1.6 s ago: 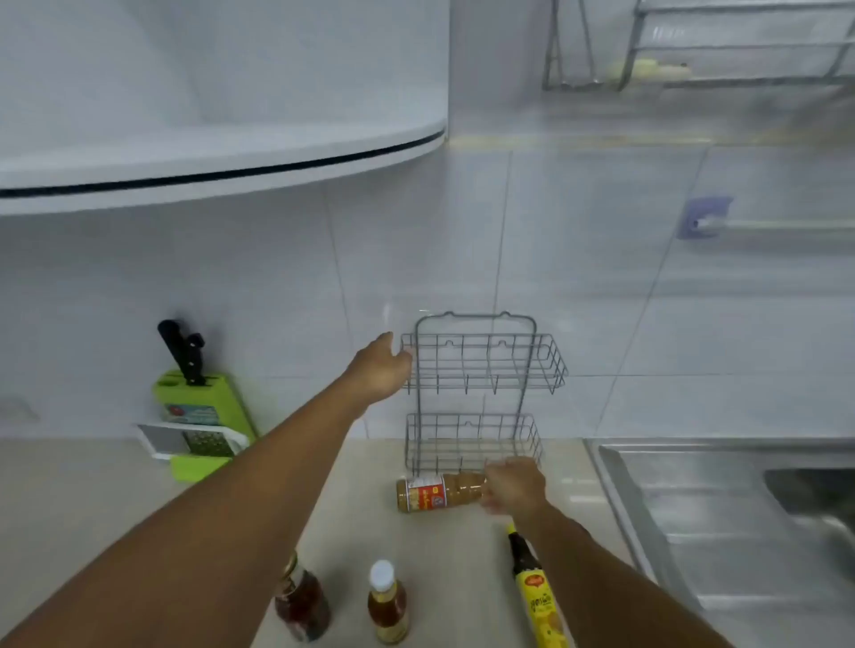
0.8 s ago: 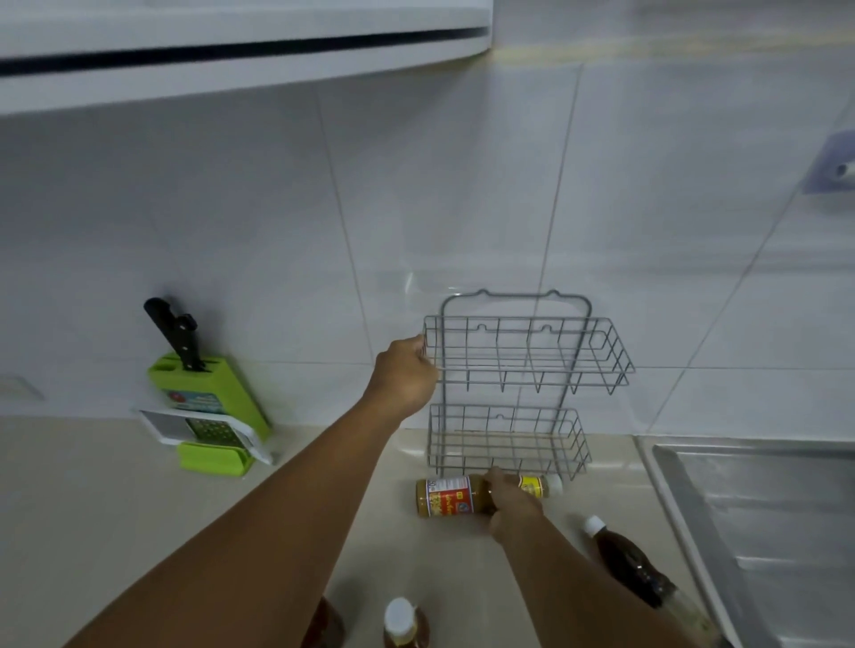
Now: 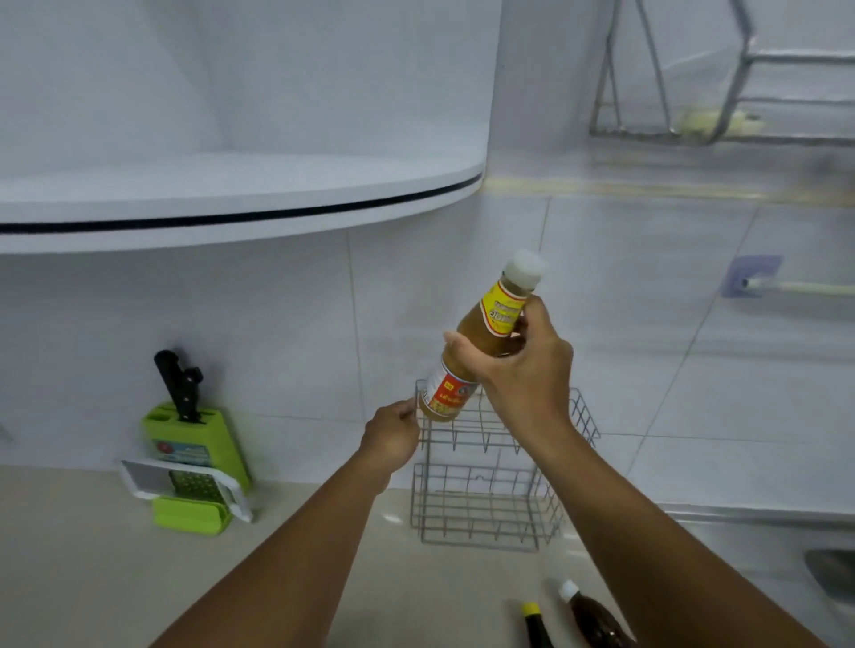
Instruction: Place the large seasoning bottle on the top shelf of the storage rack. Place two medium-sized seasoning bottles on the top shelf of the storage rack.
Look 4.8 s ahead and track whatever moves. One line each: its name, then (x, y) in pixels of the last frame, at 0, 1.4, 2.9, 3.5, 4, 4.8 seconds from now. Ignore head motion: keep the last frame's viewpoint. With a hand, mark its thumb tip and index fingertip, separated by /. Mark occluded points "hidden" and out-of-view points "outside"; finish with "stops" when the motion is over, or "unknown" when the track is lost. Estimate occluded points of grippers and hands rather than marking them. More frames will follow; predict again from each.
large tan sauce bottle with red and yellow labels: (481, 337) (434, 368) stops
Maggi bottle with yellow cap and label: (538, 633) (538, 633) (579, 389) (496, 391) (487, 394) (470, 399)
brown fish sauce bottle with white cap: (601, 625) (601, 625) (622, 370) (524, 388) (508, 389) (508, 379)
left hand: (416, 420)/(425, 407) (483, 478)/(459, 468) (588, 376)/(550, 320) (507, 391)/(488, 349) (483, 358)/(485, 336) (433, 413)/(449, 400)
right hand: (450, 336)/(493, 309) (504, 420)/(516, 400) (593, 369)/(616, 346) (515, 407)/(528, 372) (500, 406)/(506, 370) (511, 419)/(514, 382)

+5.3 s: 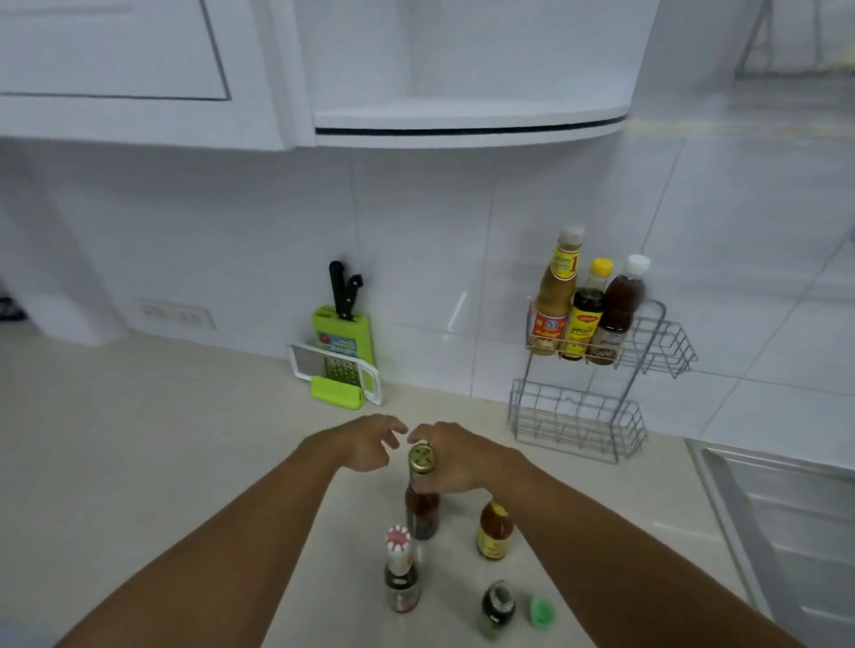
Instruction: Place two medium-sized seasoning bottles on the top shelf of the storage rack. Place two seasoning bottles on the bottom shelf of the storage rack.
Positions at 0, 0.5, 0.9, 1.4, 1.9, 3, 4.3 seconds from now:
ketchup bottle with gold cap: (422, 497) (416, 426) (502, 370) (600, 383) (594, 337) (531, 395) (526, 394)
left hand: (378, 460)/(400, 435) (432, 472)/(427, 432) (520, 397)/(527, 374) (622, 420)/(615, 394) (604, 362)/(596, 318) (518, 420)/(522, 425) (469, 445)/(484, 437)
right hand: (416, 485)/(412, 444) (421, 409)/(425, 396) (555, 269)/(561, 293) (682, 280)/(642, 307) (653, 283)/(649, 313) (528, 385)/(537, 374) (500, 439)/(498, 435)

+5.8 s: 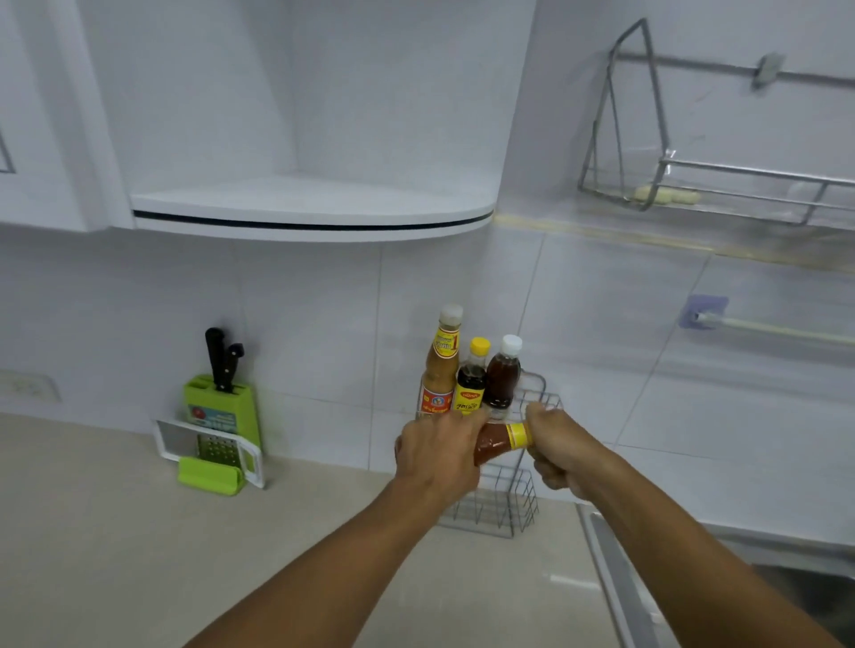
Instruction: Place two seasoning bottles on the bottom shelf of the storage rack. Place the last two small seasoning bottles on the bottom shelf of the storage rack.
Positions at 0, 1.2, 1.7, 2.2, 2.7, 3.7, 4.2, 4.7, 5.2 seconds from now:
small chili sauce bottle with white cap and yellow label: (492, 441) (458, 469) (451, 476) stops
small dark bottle with green label: hidden hidden hidden outside outside outside outside (512, 609) (503, 519)
green bottle cap: hidden hidden hidden outside outside outside (512, 634) (527, 548) (537, 496)
left hand: (479, 464)/(487, 427) (426, 484)/(422, 471) (420, 495)/(415, 475) (406, 532)/(412, 509) outside outside outside (510, 609)/(497, 580) (481, 556)/(450, 490)
right hand: (529, 409)/(526, 433) (448, 468)/(461, 461) (444, 477)/(453, 466) (471, 535)/(458, 504) outside outside (499, 631)/(486, 598) (515, 562)/(530, 601) (519, 481)/(529, 501)

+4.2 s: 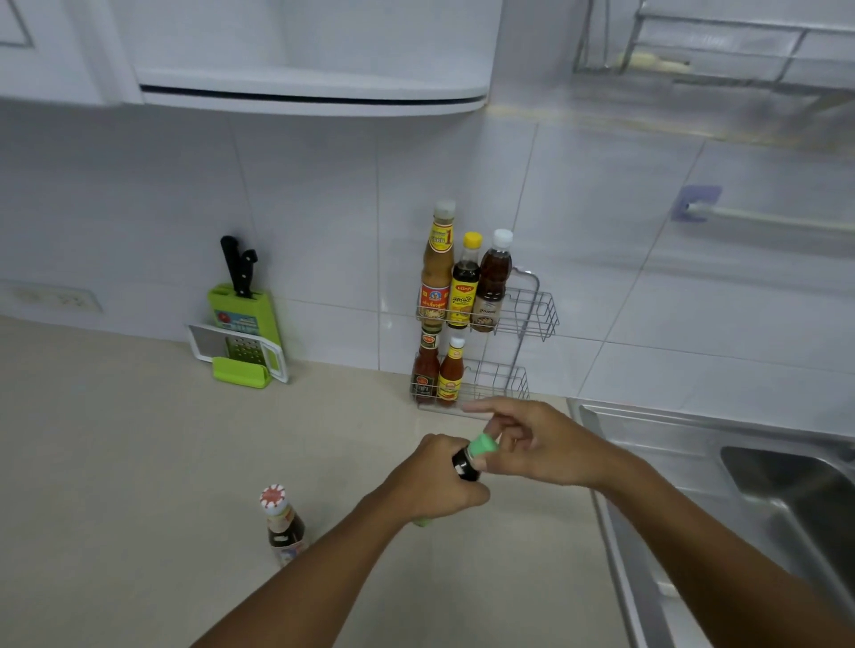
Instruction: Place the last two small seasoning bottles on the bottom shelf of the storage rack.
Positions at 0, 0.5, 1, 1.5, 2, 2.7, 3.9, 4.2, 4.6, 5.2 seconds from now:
small dark bottle with green label: (454, 476) (487, 442) (488, 387) (486, 370) (471, 376) stops
green bottle cap: (482, 445) (504, 399) (519, 368) (502, 360) (477, 362) stops
small dark bottle with red and white cap: (285, 528) (285, 528) (285, 528) (285, 528) (285, 528) (285, 528) (327, 467) (377, 437) (431, 434) (515, 383)
left hand: (482, 493)/(472, 483) (489, 446)/(480, 427) (470, 416)/(445, 369) (430, 382)/(422, 363) (425, 383)/(411, 365) (361, 409)/(372, 399) (342, 502)/(343, 464) (364, 467)/(367, 429) (423, 468)/(431, 422) (513, 428)/(494, 374)
right hand: (472, 444)/(466, 430) (495, 412)/(505, 439) (505, 357)/(514, 374) (486, 354)/(498, 363) (461, 362)/(476, 363) (405, 409)/(401, 400) (351, 388)/(366, 402) (423, 382)/(421, 412) (476, 365)/(472, 390) (517, 358)/(518, 371)

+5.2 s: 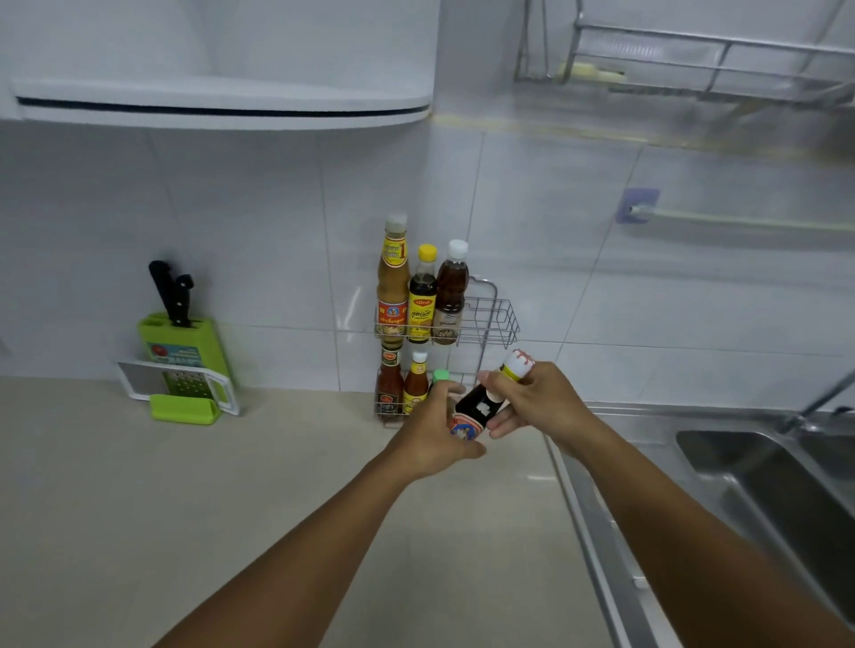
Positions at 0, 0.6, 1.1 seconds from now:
small dark bottle with red and white cap: (484, 399) (477, 377) (462, 386)
left hand: (485, 446)/(461, 390) (387, 409)/(364, 390) (390, 404)/(377, 390)
right hand: (484, 374)/(486, 386) (474, 371)/(485, 374) (453, 372)/(466, 366)

